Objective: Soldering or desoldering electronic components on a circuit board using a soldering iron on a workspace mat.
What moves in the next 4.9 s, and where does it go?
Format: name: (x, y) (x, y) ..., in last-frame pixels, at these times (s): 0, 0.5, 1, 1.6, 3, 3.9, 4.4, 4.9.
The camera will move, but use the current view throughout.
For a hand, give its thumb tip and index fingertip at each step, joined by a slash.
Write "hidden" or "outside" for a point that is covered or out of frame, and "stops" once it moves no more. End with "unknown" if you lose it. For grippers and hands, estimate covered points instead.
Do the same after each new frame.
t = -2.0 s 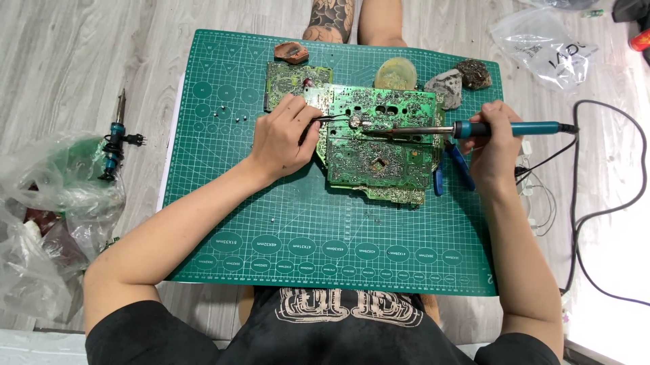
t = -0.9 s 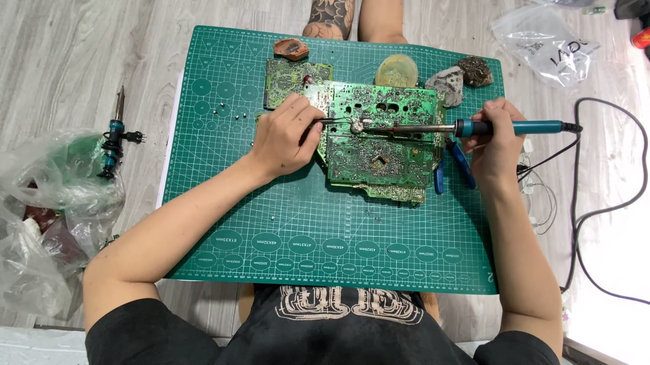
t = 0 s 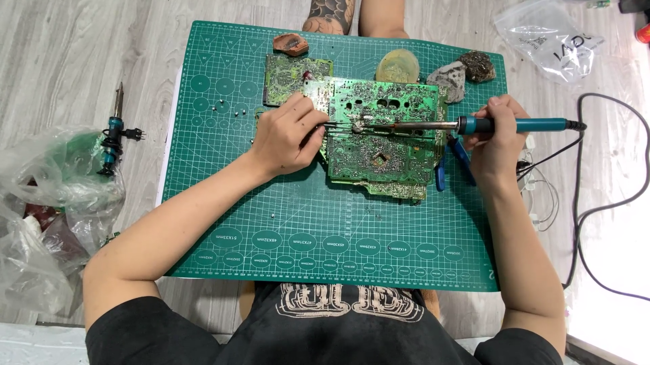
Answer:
teal-handled soldering iron: (464, 125) (463, 125) (463, 125) (465, 110) (458, 106) (456, 104) stops
black tweezers: (328, 124) (330, 126) (330, 127) (329, 125) (322, 112) stops
right hand: (497, 96)/(488, 118) (496, 97)/(486, 118) (495, 99)/(486, 120) (499, 98)/(482, 103) (490, 93)/(471, 92) stops

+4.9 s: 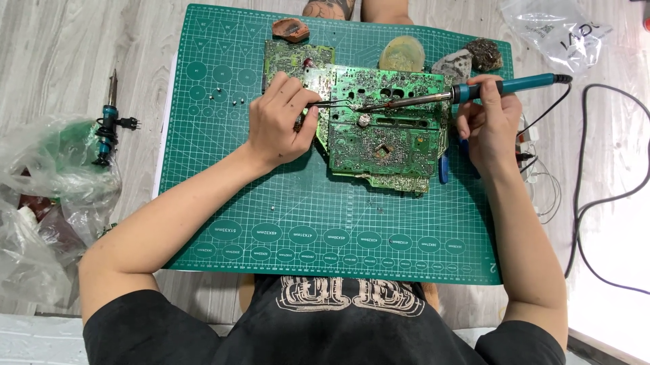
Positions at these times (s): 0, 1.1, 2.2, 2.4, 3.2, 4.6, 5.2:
teal-handled soldering iron: (458, 93) (455, 96) (477, 100) (474, 102) stops
black tweezers: (323, 102) (324, 104) (335, 122) stops
left hand: (316, 105)/(317, 106) (317, 103)/(318, 106) (329, 122)/(330, 119) stops
right hand: (494, 81)/(473, 82) (488, 84)/(470, 85) (519, 80)/(491, 87) (517, 81)/(490, 87) (512, 89)/(487, 94) (509, 82)/(485, 89) (507, 82)/(484, 88)

